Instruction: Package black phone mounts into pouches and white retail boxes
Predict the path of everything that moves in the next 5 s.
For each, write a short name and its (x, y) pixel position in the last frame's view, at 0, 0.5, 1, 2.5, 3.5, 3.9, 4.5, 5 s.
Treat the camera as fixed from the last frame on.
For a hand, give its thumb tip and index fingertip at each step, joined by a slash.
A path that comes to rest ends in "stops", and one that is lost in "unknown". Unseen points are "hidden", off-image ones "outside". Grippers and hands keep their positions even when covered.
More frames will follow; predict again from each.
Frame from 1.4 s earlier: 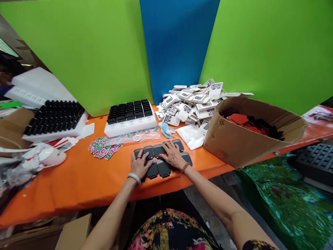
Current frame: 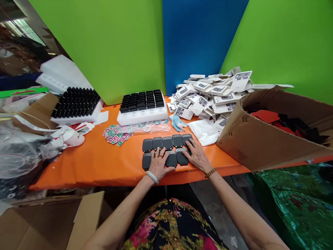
black phone mount: (146, 161) (146, 161) (146, 161) (146, 161) (146, 163) (147, 165) (151, 168) (155, 169)
translucent white pouch: hidden hidden (204, 132) (165, 183) (138, 187) (139, 185) (148, 177) (153, 171)
left hand: (174, 168)/(170, 152) (168, 159)/(168, 151) (164, 157)/(170, 154) (159, 168)/(158, 172) (138, 187)/(136, 191) (140, 186)/(139, 189) (148, 178)/(149, 182) (153, 170)/(153, 174)
right hand: (183, 151)/(185, 141) (206, 140)/(202, 141) (205, 134)/(203, 136) (167, 167)/(168, 171) (148, 166)/(147, 157) (148, 162)/(149, 157) (153, 168)/(158, 165) (157, 173)/(158, 154)

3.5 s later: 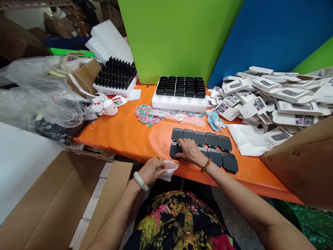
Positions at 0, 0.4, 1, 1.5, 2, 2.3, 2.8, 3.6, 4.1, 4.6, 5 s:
black phone mount: (175, 150) (176, 152) (195, 158) (206, 162) (194, 160) (185, 164) (165, 154) (158, 147) stops
translucent white pouch: (168, 170) (168, 169) (187, 165) (203, 162) (194, 153) (186, 159) (165, 153) (158, 147) stops
translucent white pouch: hidden hidden hidden hidden hidden hidden hidden hidden (251, 140) (256, 152) (205, 165)
left hand: (167, 170)/(165, 173) (169, 170)/(167, 172) (188, 166)/(186, 171) (206, 162)/(204, 166) (190, 162)/(186, 153) (185, 162)/(181, 157) (166, 148)/(162, 146) (161, 145)/(157, 148) (162, 142)/(150, 135) (208, 151)/(203, 153) (210, 155)/(206, 157)
right hand: (177, 153)/(177, 145) (178, 150)/(180, 145) (197, 159)/(202, 157) (208, 166)/(208, 147) (201, 143)/(199, 150) (194, 141)/(192, 141) (167, 145)/(166, 142) (206, 144)/(203, 143) (252, 144)/(248, 142) (251, 159)/(247, 162) (204, 181)/(203, 185)

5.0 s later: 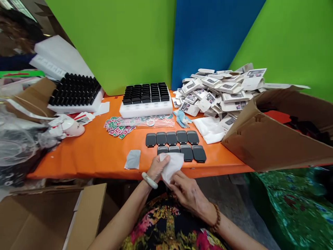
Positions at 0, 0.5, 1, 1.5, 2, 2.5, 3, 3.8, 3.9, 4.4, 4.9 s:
black phone mount: (162, 151) (162, 151) (162, 151) (162, 155) (161, 155) (168, 162) (172, 164) (161, 172) (159, 172) (153, 163) (148, 160)
translucent white pouch: (172, 165) (165, 172) (156, 194) (153, 174) (154, 174) (162, 170) (173, 162) (163, 165) (162, 166) (154, 162) (149, 160)
left hand: (173, 155)/(174, 157) (163, 162)/(162, 165) (153, 171)/(152, 178) (149, 177)/(147, 182) (153, 174)/(153, 178) (163, 169)/(163, 172) (172, 161)/(171, 165) (162, 169)/(161, 165) (161, 169)/(160, 166) (148, 163)/(145, 159) (147, 170)/(146, 164)
right hand: (173, 182)/(173, 186) (168, 163)/(172, 168) (162, 174)/(168, 180) (163, 158)/(161, 148) (162, 154)/(167, 150) (165, 165)/(173, 161) (176, 166)/(178, 151) (165, 152)/(167, 150) (164, 154)/(166, 145) (154, 159)/(155, 152) (151, 156)/(150, 153)

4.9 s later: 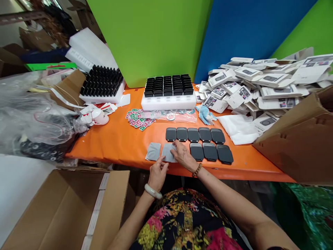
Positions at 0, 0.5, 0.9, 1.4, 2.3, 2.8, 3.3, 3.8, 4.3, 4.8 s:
black phone mount: (196, 151) (196, 151) (196, 151) (196, 151) (196, 151) (196, 151) (196, 150) (202, 150) (213, 158) (212, 164)
translucent white pouch: hidden hidden (245, 128) (219, 159) (195, 171) (184, 176) (188, 171) (187, 170) (205, 169) (215, 164)
left hand: (169, 163)/(168, 157) (177, 159)/(172, 152) (199, 160)/(194, 154) (214, 147)/(217, 155) (190, 156)/(185, 161) (188, 169)/(185, 171) (186, 172)/(185, 176) (185, 168)/(188, 169) (203, 167)/(202, 169) (211, 156)/(207, 160)
right hand: (173, 150)/(172, 146) (229, 133)/(224, 135) (245, 134)/(240, 135) (213, 175)/(210, 180) (197, 160)/(197, 166) (199, 164)/(199, 165) (197, 155)/(196, 143) (201, 148)/(205, 146) (208, 162)/(211, 158) (209, 159)/(206, 156)

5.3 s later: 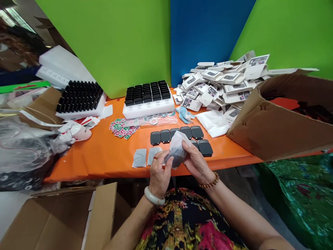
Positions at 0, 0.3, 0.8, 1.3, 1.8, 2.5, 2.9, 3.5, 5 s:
black phone mount: (177, 154) (175, 162) (173, 160) (170, 155) (173, 151) stops
translucent white pouch: (178, 149) (176, 157) (173, 159) (170, 155) (173, 151) stops
translucent white pouch: hidden hidden hidden hidden (218, 121) (219, 139) (191, 161) (180, 165) (186, 165)
left hand: (171, 158)/(171, 153) (174, 160)/(175, 162) (168, 154)/(172, 155) (170, 164)/(174, 166) (178, 158)/(179, 160) (195, 143)/(197, 148) (189, 149)/(190, 157) (178, 158)/(171, 164) (183, 167)/(185, 170)
right hand: (182, 141)/(177, 138) (185, 142)/(183, 137) (175, 154)/(176, 147) (172, 148)/(170, 146) (212, 129)/(209, 130) (208, 151)/(207, 155) (194, 160)/(195, 153) (187, 157)/(188, 163) (193, 148)/(199, 144)

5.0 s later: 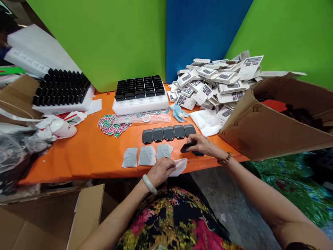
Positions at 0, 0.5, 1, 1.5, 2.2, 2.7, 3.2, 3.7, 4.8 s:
black phone mount: (187, 147) (189, 157) (191, 166) (184, 162) (183, 154) (178, 152) (182, 149) stops
translucent white pouch: (177, 167) (184, 168) (195, 165) (186, 159) (184, 153) (178, 151) (182, 149) stops
translucent white pouch: hidden hidden hidden hidden hidden hidden (209, 124) (208, 141) (187, 169)
left hand: (175, 168)/(177, 170) (181, 165)/(184, 169) (188, 165)/(189, 169) (182, 167)/(179, 159) (181, 159)/(182, 160) (183, 164)/(186, 165) (185, 163)/(188, 163) (190, 144)/(195, 151) (183, 158)/(179, 161)
right hand: (186, 148)/(191, 144) (186, 160)/(188, 157) (188, 167)/(187, 149) (186, 148)/(187, 150) (183, 147)/(183, 144) (179, 145)/(177, 145) (209, 128)/(207, 129) (201, 156)/(201, 161) (196, 161)/(194, 165)

